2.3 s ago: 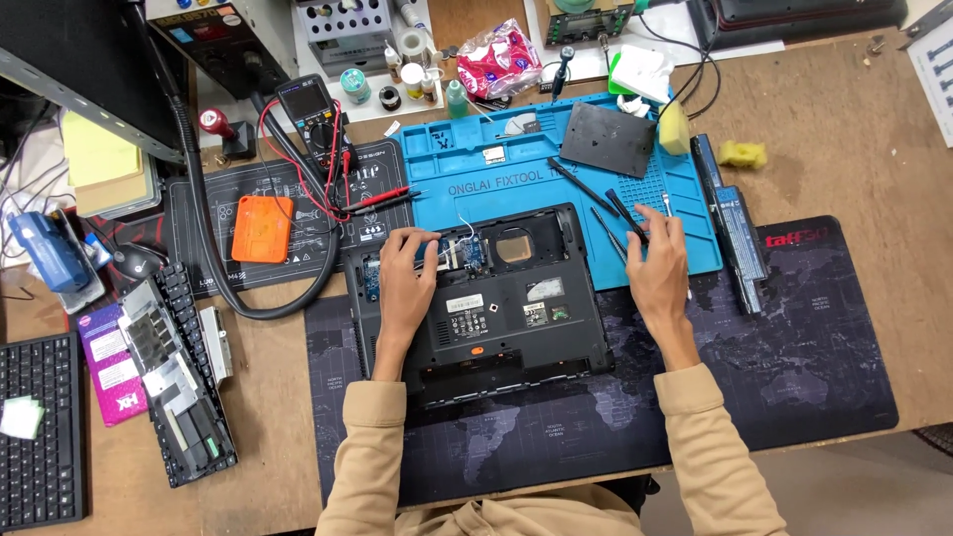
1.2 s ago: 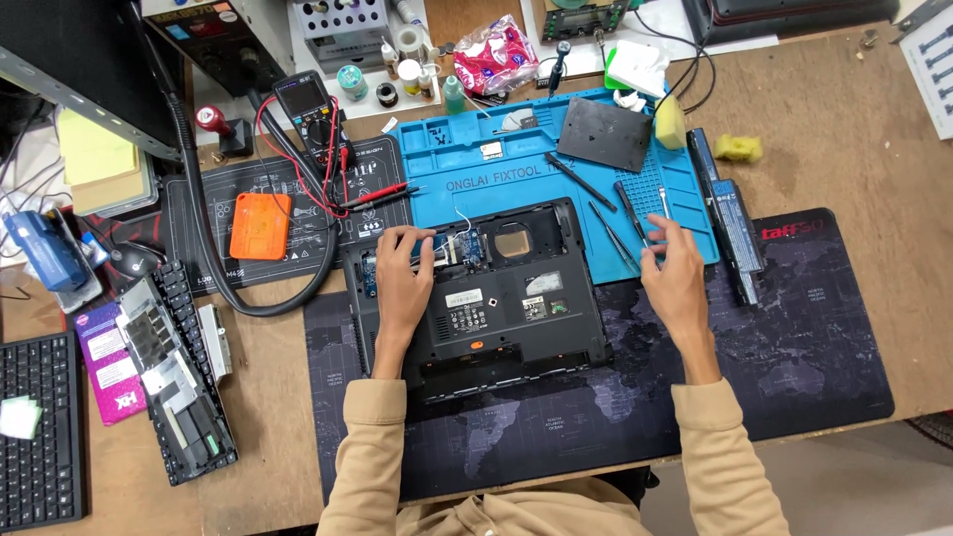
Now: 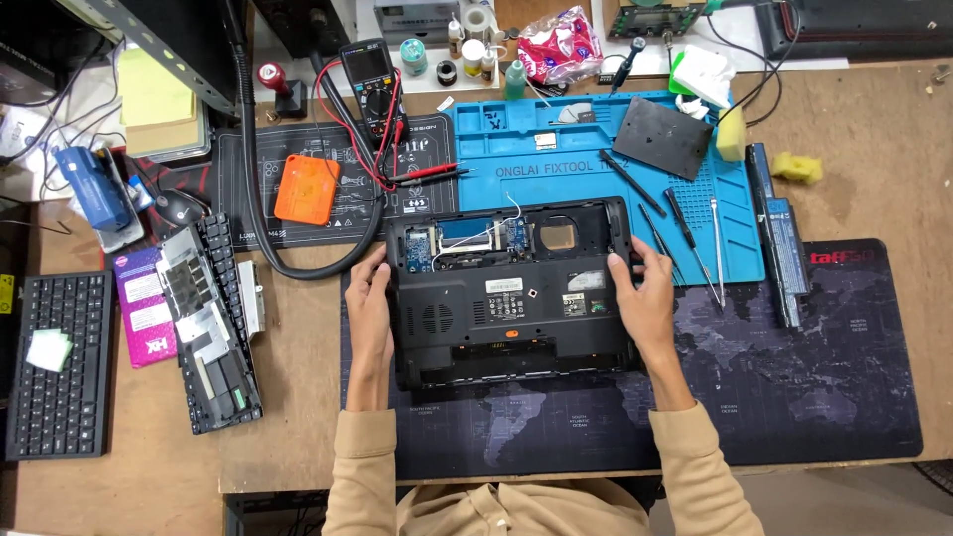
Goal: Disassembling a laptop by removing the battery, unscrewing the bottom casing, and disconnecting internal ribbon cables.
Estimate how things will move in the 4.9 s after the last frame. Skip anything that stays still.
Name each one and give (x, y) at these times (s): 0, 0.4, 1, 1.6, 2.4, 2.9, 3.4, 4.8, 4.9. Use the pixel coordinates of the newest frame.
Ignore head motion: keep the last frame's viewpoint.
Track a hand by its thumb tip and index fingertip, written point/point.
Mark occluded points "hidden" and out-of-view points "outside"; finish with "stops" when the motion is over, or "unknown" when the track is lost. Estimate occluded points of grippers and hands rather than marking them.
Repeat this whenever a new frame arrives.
black Acer laptop: (511, 293) (510, 293) (514, 309) (513, 304) (511, 279) (510, 266) (513, 225) (526, 308) (523, 318)
left hand: (384, 266)/(386, 244) (372, 279)/(372, 248) (373, 299)/(373, 268) (378, 288)/(373, 259) (398, 257)/(377, 225) (387, 251)/(353, 207) (365, 253)/(323, 204) (353, 317)/(359, 341) (351, 342)/(356, 363)
right hand: (611, 259)/(632, 240) (636, 259)/(640, 235) (648, 280)/(650, 252) (635, 264)/(639, 241) (628, 239)/(642, 213) (642, 235)/(667, 201) (658, 232)/(692, 194) (697, 313)/(691, 262) (688, 332)/(673, 292)

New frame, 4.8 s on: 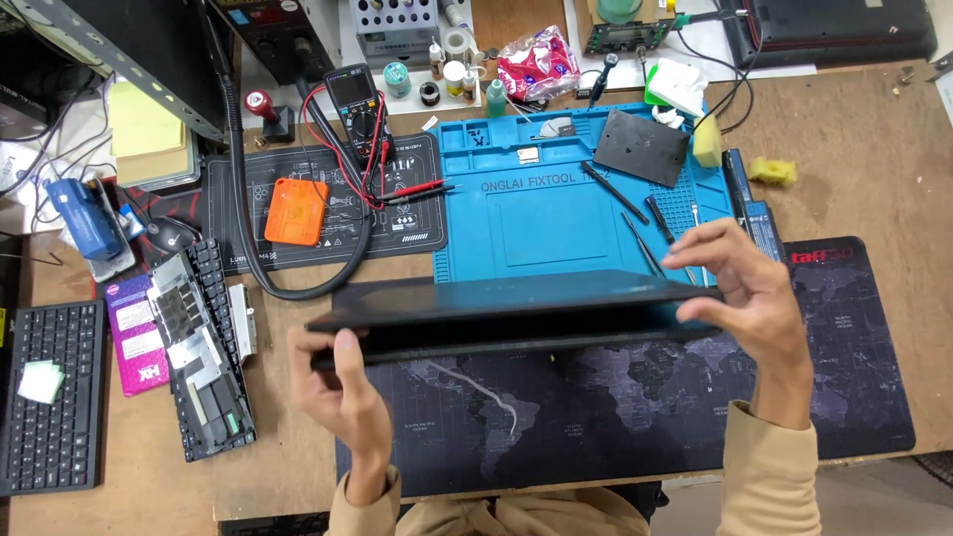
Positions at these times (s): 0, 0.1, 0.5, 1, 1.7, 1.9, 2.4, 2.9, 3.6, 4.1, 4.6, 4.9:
black Acer laptop: (514, 317) (512, 327) (521, 352) (504, 339) (506, 306) (502, 308) (510, 351) (512, 358) (504, 318) (506, 322) (507, 319) (505, 310)
left hand: (343, 333)/(350, 356) (342, 358)/(347, 379) (366, 424)/(366, 419) (383, 465)/(389, 443) (356, 359)/(370, 341) (450, 351)/(462, 318) (530, 410)/(534, 342) (529, 398)/(534, 344) (524, 395)/(529, 353) (361, 321)/(361, 314) (369, 291)/(372, 306) (368, 303)/(373, 307)
right hand: (680, 314)/(672, 264) (672, 333)/(656, 295) (685, 356)/(654, 315) (668, 209)/(642, 220) (625, 152)/(626, 188) (636, 176)/(632, 210) (667, 253)/(631, 252) (673, 258)/(635, 262) (644, 208)/(642, 238) (602, 339)/(630, 317) (623, 372)/(636, 336) (629, 363)/(632, 333)

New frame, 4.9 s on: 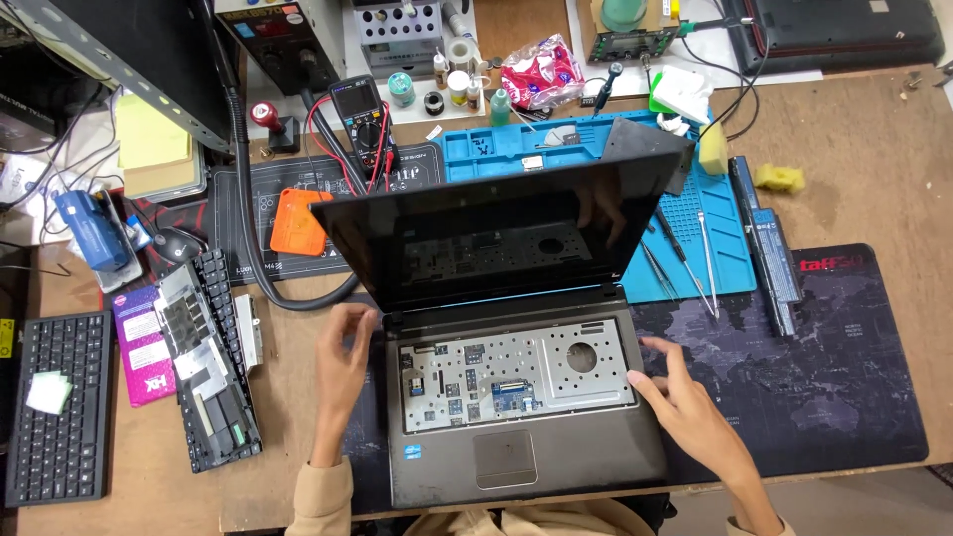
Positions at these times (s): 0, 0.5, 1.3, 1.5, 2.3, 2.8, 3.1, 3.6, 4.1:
black Acer laptop: (509, 320) (507, 307) (507, 309) (515, 330) (519, 362) (515, 342) (504, 325) (499, 287) (491, 274)
left hand: (372, 314)/(377, 318) (397, 368)/(394, 331) (377, 373)/(380, 352) (378, 403)/(383, 378) (383, 433)/(389, 414) (379, 407)/(386, 390) (359, 392)/(372, 357) (390, 358)/(371, 330) (370, 349)/(332, 322)
right hand: (635, 374)/(637, 343) (667, 342)/(641, 348) (668, 364)/(660, 337) (687, 380)/(674, 353) (701, 409)/(686, 381) (688, 383)/(672, 356) (654, 371)/(650, 342) (634, 312)/(645, 282) (692, 259)/(671, 271)

